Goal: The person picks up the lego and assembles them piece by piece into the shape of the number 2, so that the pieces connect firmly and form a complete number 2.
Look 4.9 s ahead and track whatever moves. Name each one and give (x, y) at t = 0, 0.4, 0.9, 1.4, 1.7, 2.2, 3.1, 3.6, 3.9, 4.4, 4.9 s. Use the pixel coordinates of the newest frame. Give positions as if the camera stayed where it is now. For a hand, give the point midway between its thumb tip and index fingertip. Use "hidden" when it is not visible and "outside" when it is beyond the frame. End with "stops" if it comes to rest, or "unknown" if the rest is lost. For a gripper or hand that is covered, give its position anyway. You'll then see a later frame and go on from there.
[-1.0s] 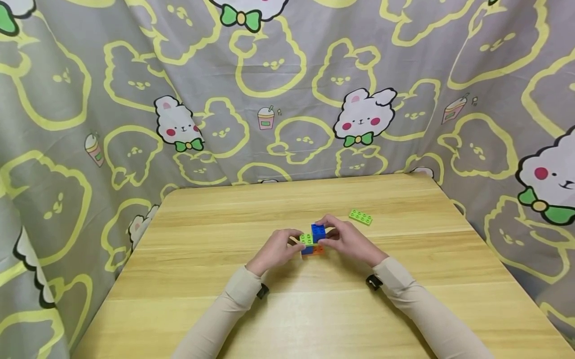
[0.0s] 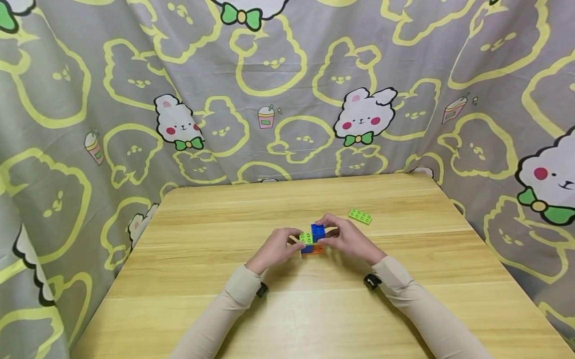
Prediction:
right hand: (317, 236) (318, 237) (318, 232) (317, 233) (317, 230) (320, 225) (355, 206) (369, 210) (373, 217) (371, 223) (367, 221)

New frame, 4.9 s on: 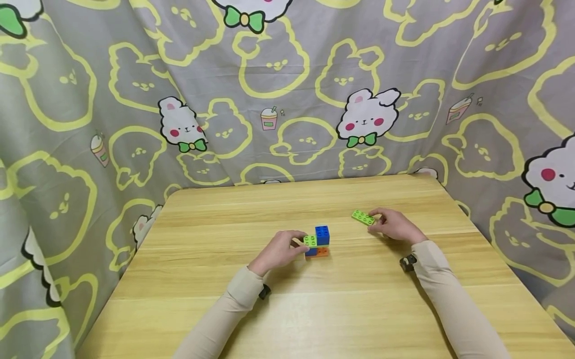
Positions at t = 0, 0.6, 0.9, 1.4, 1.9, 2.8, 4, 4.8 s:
lime green flat lego plate: (363, 217) (363, 220) (363, 222) (363, 223) (365, 225) (366, 230) (361, 227) (350, 220)
right hand: (370, 222) (370, 223) (368, 225) (367, 226) (368, 230) (368, 231) (365, 229) (354, 223)

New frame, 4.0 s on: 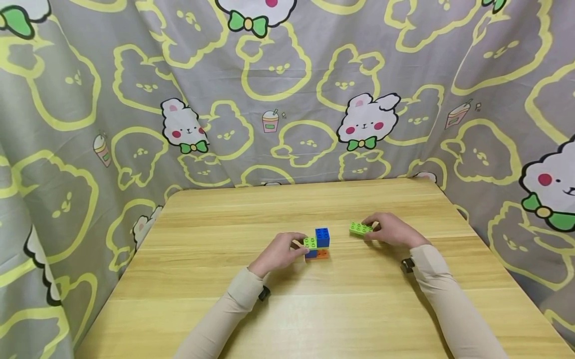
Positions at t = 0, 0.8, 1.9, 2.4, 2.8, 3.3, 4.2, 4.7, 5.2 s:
lime green flat lego plate: (361, 229) (351, 222) (330, 222) (318, 230) stops
left hand: (310, 246) (310, 245) (312, 228) (311, 231) stops
right hand: (365, 231) (355, 225) (334, 226) (323, 235) stops

